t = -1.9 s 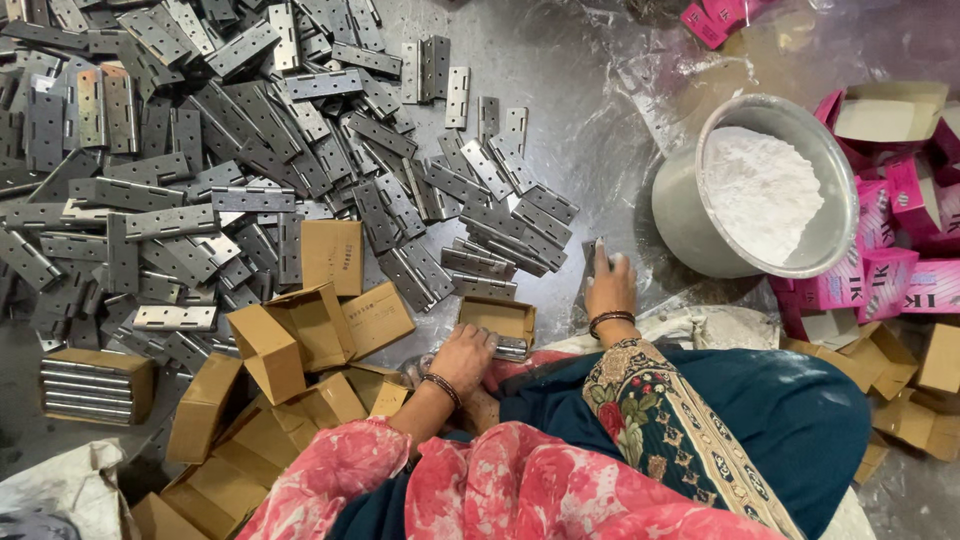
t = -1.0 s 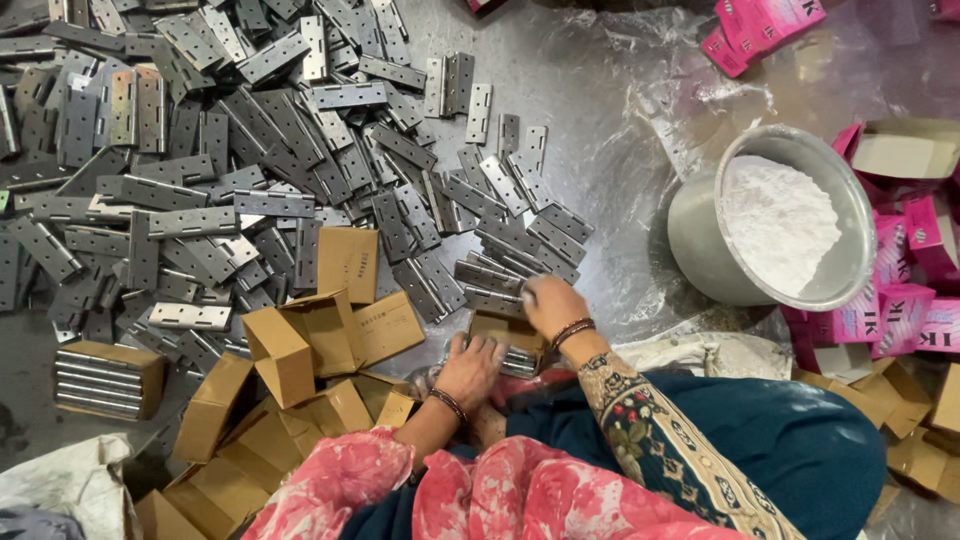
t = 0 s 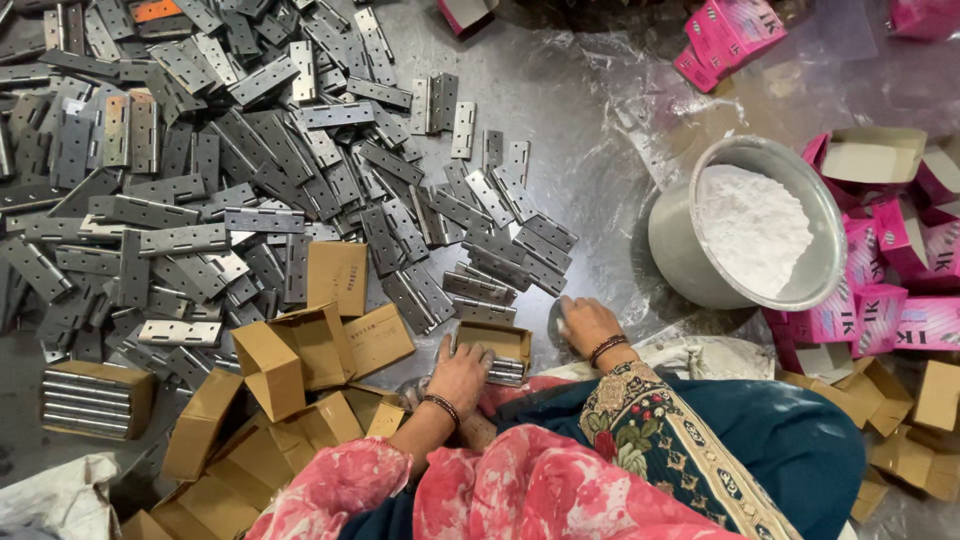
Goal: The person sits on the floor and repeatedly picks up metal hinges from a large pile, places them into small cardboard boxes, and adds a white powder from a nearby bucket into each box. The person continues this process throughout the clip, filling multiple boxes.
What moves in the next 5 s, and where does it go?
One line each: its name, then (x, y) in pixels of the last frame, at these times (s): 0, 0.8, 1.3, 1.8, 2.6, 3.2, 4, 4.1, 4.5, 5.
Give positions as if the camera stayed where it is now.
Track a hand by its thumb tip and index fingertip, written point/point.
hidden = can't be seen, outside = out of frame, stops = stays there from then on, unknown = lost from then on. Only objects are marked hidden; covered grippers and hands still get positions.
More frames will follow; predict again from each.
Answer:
steel hinge: hidden (545, 301) (483, 331) hidden hidden hidden hidden hidden hidden hidden
steel hinge: (485, 312) (485, 312) (485, 312) (485, 312) (482, 305) (563, 312) hidden hidden hidden hidden
steel hinge: hidden hidden hidden hidden hidden (541, 265) (596, 288) (596, 291) (491, 329) (487, 333)
left hand: (477, 373)/(487, 353) (483, 372)/(485, 351) (485, 373)/(493, 343) (490, 393)/(505, 345) (485, 371)/(491, 337) (491, 372)/(503, 338) (491, 375)/(500, 339) (492, 378)/(500, 340) (488, 376)/(493, 353) (487, 383)/(491, 338)
right hand: (566, 318)/(570, 306) (550, 324)/(559, 322) (509, 344)/(509, 341) (513, 306)/(512, 292) (504, 311)/(512, 300) (567, 328)/(572, 301) (606, 292)/(614, 288) (599, 297)/(612, 291) (512, 339)/(512, 335) (506, 336)/(504, 331)

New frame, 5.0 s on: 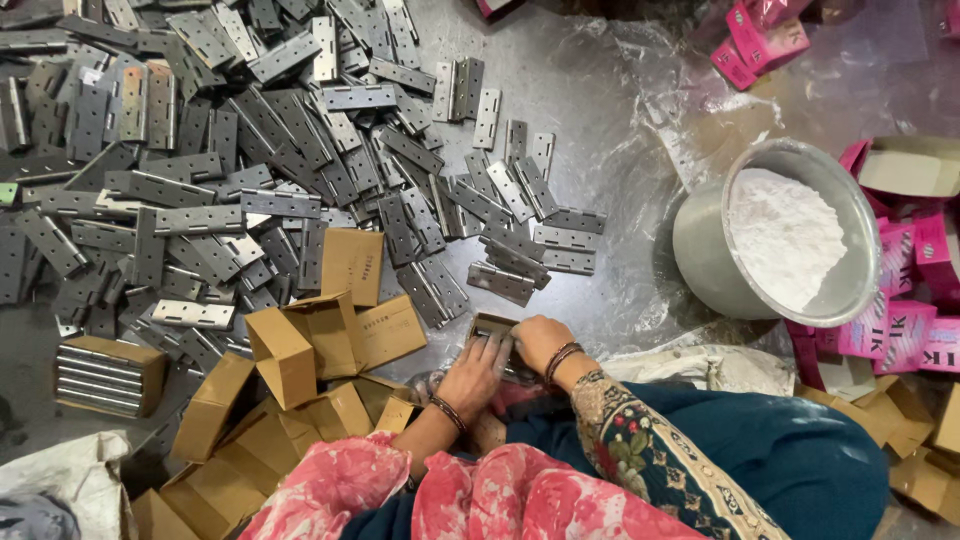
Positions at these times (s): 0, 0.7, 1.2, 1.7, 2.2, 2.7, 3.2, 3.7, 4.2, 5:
steel hinge: (518, 266) (552, 302) (497, 323) hidden hidden hidden hidden hidden hidden hidden
steel hinge: (499, 283) (499, 283) (499, 283) (494, 285) (504, 323) hidden hidden hidden hidden hidden
steel hinge: hidden (531, 268) (531, 268) (531, 268) (531, 268) (529, 274) (547, 293) (513, 326) hidden hidden
right hand: (519, 336)/(517, 330) (563, 310)/(565, 303) (519, 340)/(516, 333) (502, 303)/(512, 279) (528, 334)/(531, 327) (531, 294)/(534, 280) (567, 310)/(567, 296) (562, 357)/(556, 336) (559, 356)/(551, 339) (530, 344)/(547, 323)

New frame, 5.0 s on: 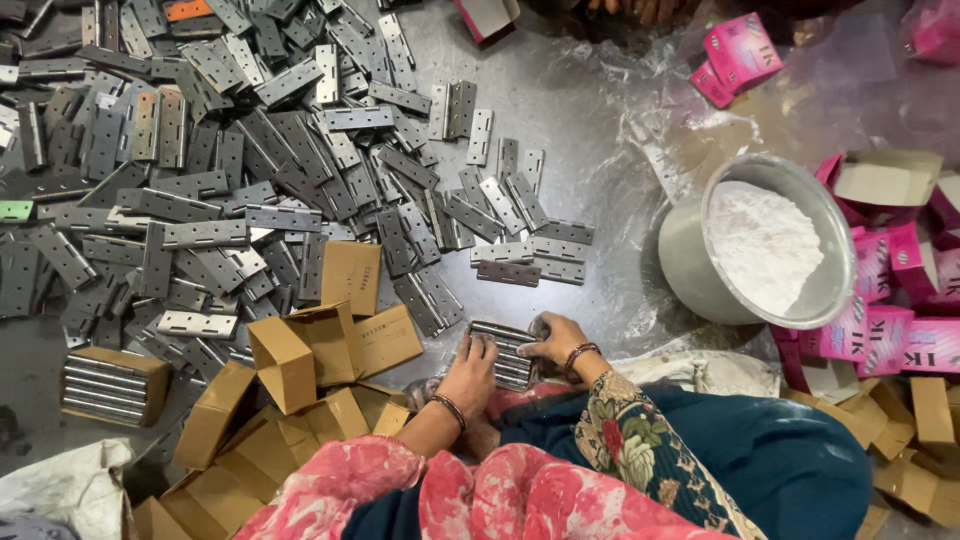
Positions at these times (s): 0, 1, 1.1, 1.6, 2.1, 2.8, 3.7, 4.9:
small brown cardboard box of hinges: (502, 354) (505, 345) (507, 345) (508, 344) (500, 346) (611, 311) (635, 136) (635, 136)
left hand: (488, 379)/(486, 354) (488, 371)/(490, 338) (488, 370)/(491, 335) (485, 367)/(491, 325) (479, 364)/(486, 323) (477, 366)/(481, 321) (194, 340)/(108, 323) (155, 323)/(23, 282)
right hand: (521, 353)/(538, 333) (708, 277)/(695, 273) (719, 281)/(709, 275) (604, 307)/(610, 296) (514, 383)/(497, 339) (586, 337)/(629, 275) (702, 212)/(722, 182) (748, 272)/(761, 262)

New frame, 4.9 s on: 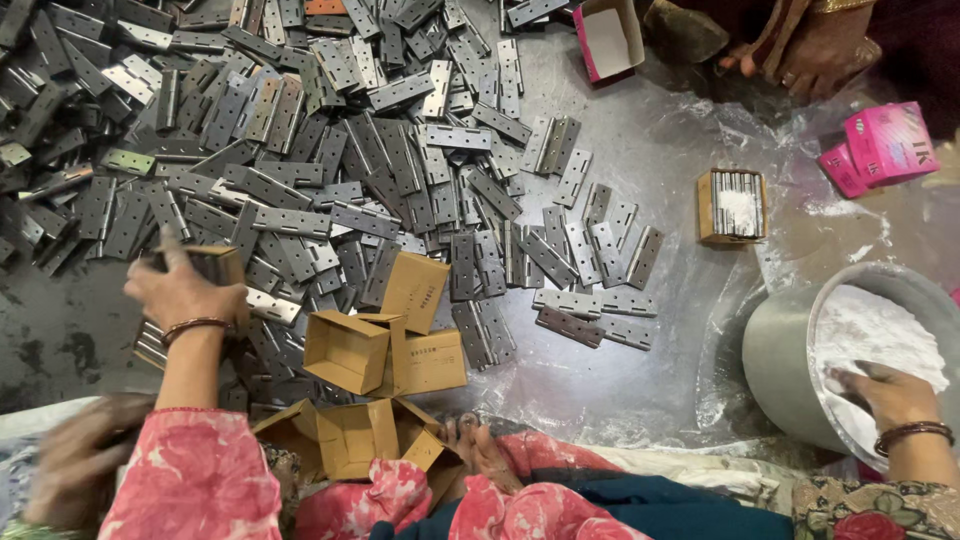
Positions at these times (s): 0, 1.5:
brown cardboard box full of hinges: (168, 336) (171, 316)
brown cardboard box full of hinges: (202, 276) (561, 392)
left hand: (253, 291)/(166, 234) (211, 299)/(126, 314)
right hand: (837, 371)/(854, 363) (567, 428)/(553, 356)

